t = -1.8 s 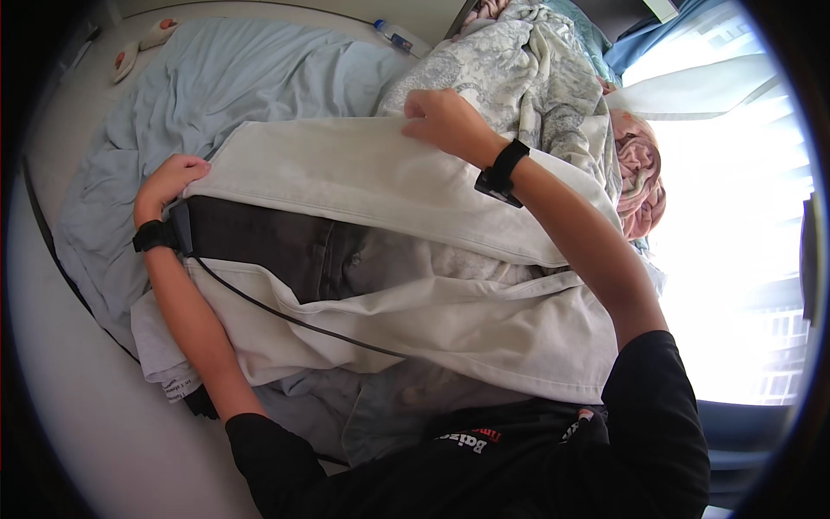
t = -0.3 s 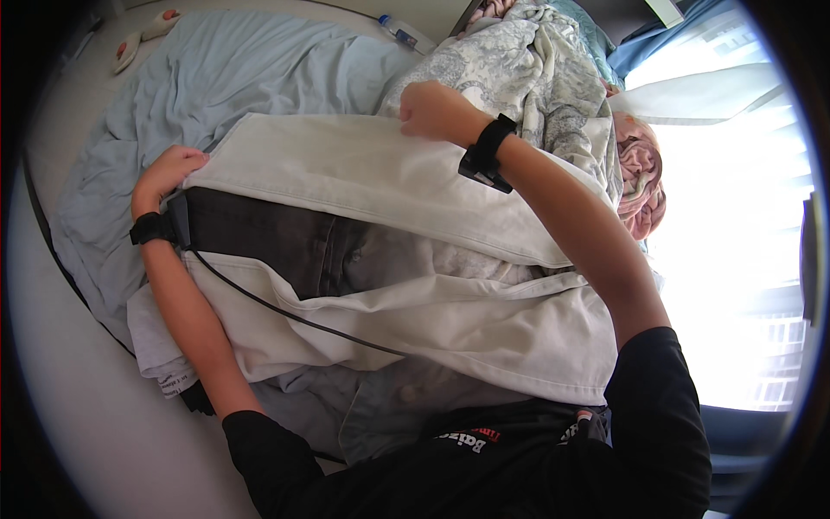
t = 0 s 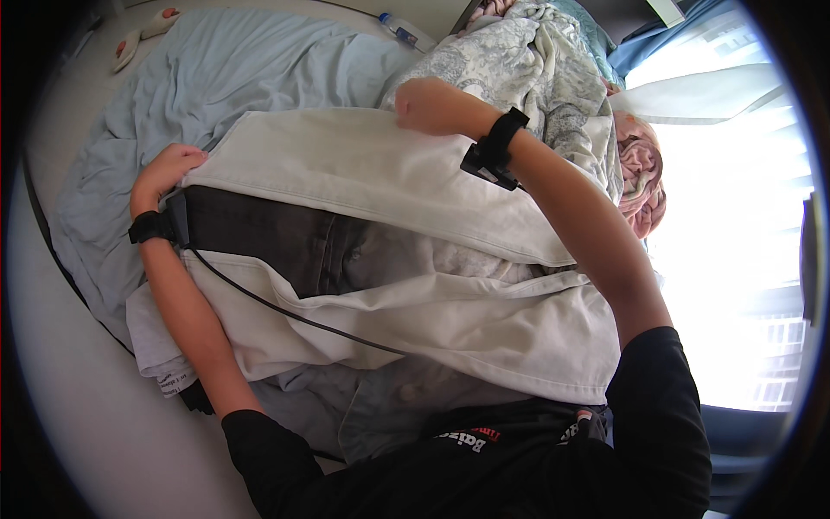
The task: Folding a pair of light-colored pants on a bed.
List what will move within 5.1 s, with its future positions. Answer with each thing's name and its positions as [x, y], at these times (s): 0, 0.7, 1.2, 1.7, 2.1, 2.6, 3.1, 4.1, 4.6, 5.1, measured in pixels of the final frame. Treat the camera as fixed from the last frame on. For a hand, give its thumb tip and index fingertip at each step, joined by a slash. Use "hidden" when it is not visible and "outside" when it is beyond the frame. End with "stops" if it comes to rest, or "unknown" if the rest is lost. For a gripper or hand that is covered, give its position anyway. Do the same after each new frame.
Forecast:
light-colored pants: [454, 261] [456, 261] [458, 262] [459, 262] [461, 268] [499, 276] [535, 284] stops
left hand: [205, 152]/[205, 161] [208, 147]/[206, 162] [208, 149]/[206, 166] [205, 145]/[195, 156] [199, 145]/[190, 156] [187, 169]/[196, 154] [342, 211]/[329, 198] [532, 280]/[536, 264] [517, 273]/[520, 252] [504, 262]/[507, 252]
right hand: [403, 117]/[407, 110] [391, 123]/[392, 112] [388, 117]/[392, 110] [448, 119]/[457, 123] [459, 120]/[460, 117] [639, 172]/[634, 166] [572, 298]/[563, 280] [548, 280]/[546, 273] [560, 270]/[572, 255] [562, 263]/[572, 259]

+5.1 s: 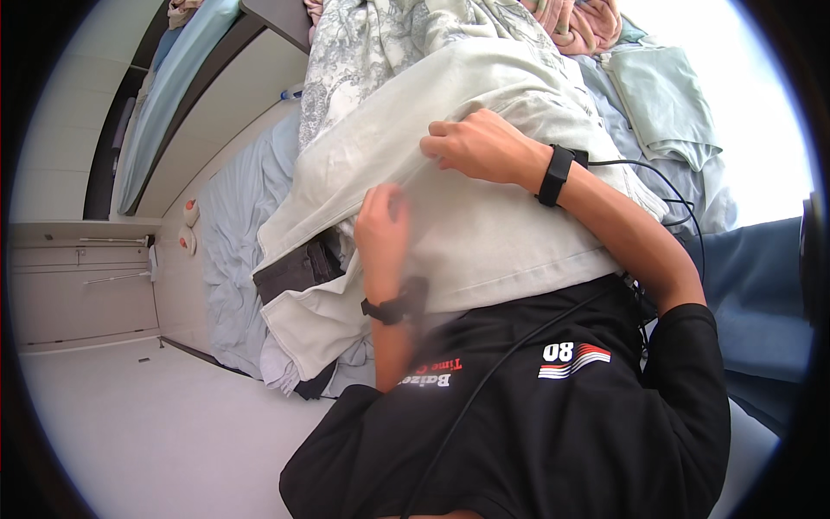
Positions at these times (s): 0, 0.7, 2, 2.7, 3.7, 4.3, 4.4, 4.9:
light-colored pants: [434, 192] [434, 194] [436, 196] [418, 216] [419, 209] [423, 201] stops
left hand: [404, 198]/[394, 191] [421, 191]/[415, 185] [422, 210]/[415, 212] [397, 216]/[390, 205] [404, 218]/[399, 202] [391, 238]/[391, 226] [390, 238]/[390, 226] [373, 233]/[361, 224]
right hand: [445, 158]/[447, 147] [445, 167]/[450, 161] [441, 176]/[452, 167] [437, 160]/[446, 153] [429, 151]/[438, 149] [406, 225]/[399, 223] [405, 223]/[401, 222] [392, 215]/[399, 208]

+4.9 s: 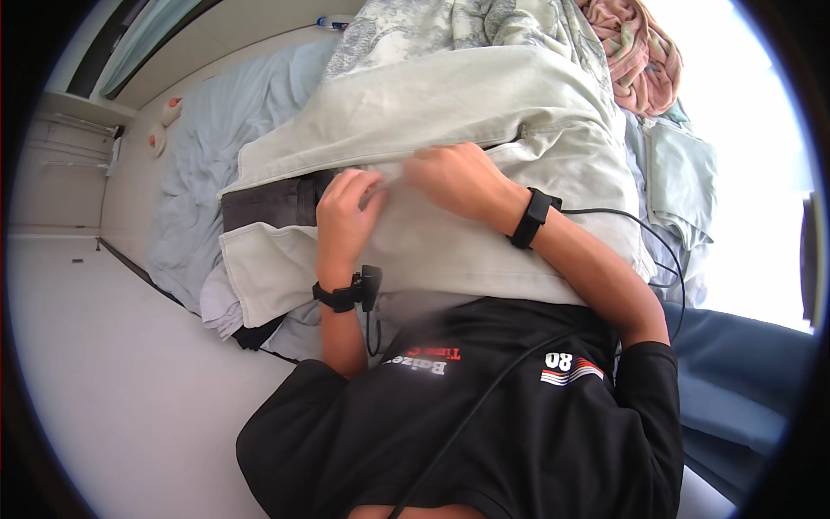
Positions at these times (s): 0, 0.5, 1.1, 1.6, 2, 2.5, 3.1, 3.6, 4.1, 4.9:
right hand: [416, 180]/[424, 176] [423, 175]/[428, 175] [417, 185]/[426, 180] [417, 183]/[428, 179] [421, 176]/[427, 174] [418, 175]/[427, 172] [416, 177]/[428, 173] [406, 185]/[399, 178] [408, 178]/[407, 177] [404, 180]/[407, 175]

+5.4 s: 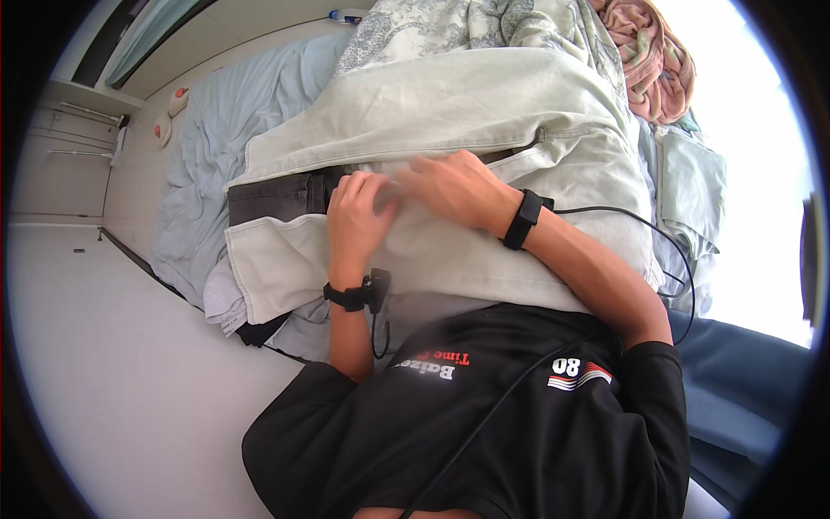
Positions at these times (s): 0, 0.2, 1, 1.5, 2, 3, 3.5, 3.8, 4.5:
light-colored pants: [456, 176] [456, 178] [458, 177] [459, 177] [460, 176] [459, 176] [422, 183] stops
left hand: [393, 198]/[385, 180] [395, 199]/[387, 183] [394, 204]/[383, 200] [386, 198]/[376, 195] [366, 201]/[361, 191] [388, 198]/[381, 189] [377, 197]/[375, 188] [370, 194]/[362, 179] [373, 192]/[364, 183]
right hand: [415, 189]/[416, 181] [416, 191]/[415, 185] [408, 197]/[401, 191] [415, 193]/[399, 187] [411, 197]/[386, 191] [404, 179]/[402, 173] [381, 187]/[378, 181] [388, 182]/[388, 179] [387, 173]/[388, 171]

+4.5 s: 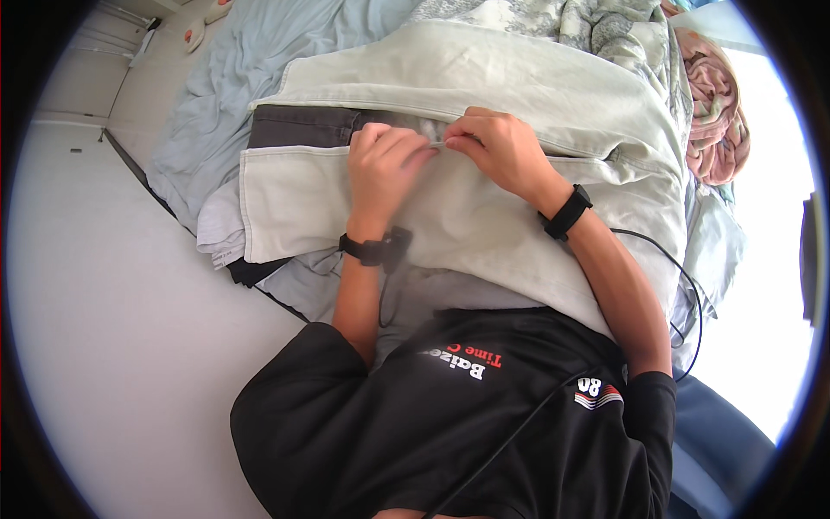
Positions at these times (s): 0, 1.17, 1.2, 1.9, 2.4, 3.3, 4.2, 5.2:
light-colored pants: [482, 162] [486, 163] [487, 163] [486, 162] [494, 166] [495, 165] [499, 164] [453, 164]
left hand: [429, 151]/[424, 139] [422, 150]/[415, 139] [423, 150]/[416, 138] [427, 152]/[424, 143] [418, 155]/[419, 146] [398, 156]/[395, 154] [389, 155]/[384, 144] [343, 141]/[339, 146]
right hand: [456, 136]/[456, 135] [459, 135]/[460, 131] [459, 135]/[459, 131] [460, 137]/[459, 135] [445, 149]/[445, 148] [437, 140]/[429, 134] [418, 158]/[414, 146] [365, 172]/[359, 145]

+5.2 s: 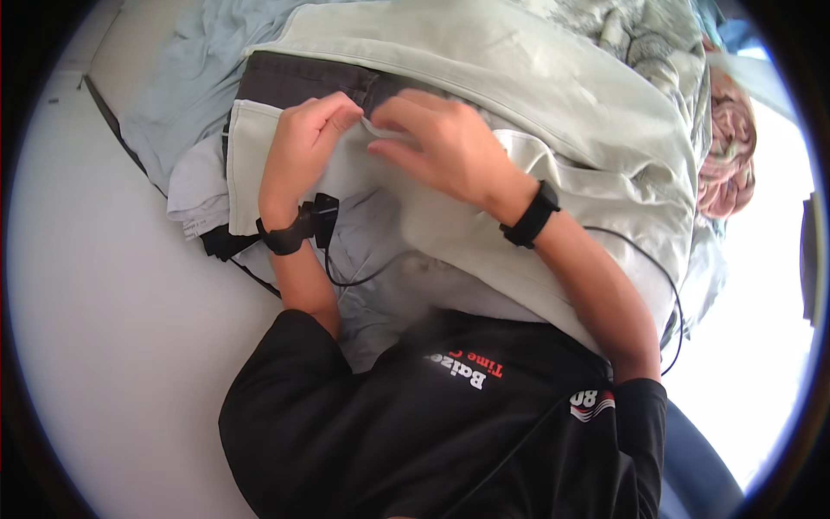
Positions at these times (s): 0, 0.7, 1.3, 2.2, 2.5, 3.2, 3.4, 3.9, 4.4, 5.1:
light-colored pants: [486, 156] [416, 176] [401, 162] [383, 141] [370, 144] [375, 158] [370, 162] [371, 156] [370, 146] [348, 151]
left hand: [360, 107]/[351, 112] [367, 167]/[353, 153] [378, 140]/[355, 135] [275, 114]/[257, 134] [261, 109]/[249, 136] [254, 105]/[249, 131] [253, 107]/[249, 131] [237, 110]/[239, 122] [225, 125]/[236, 123] [177, 163]/[188, 136]
right hand: [384, 149]/[383, 116] [404, 143]/[414, 145] [380, 134]/[385, 119] [406, 120]/[410, 112] [310, 135]/[296, 120] [313, 136]/[308, 116] [311, 134]/[304, 124] [307, 136]/[293, 136] [317, 131]/[295, 133] [298, 143]/[274, 122]

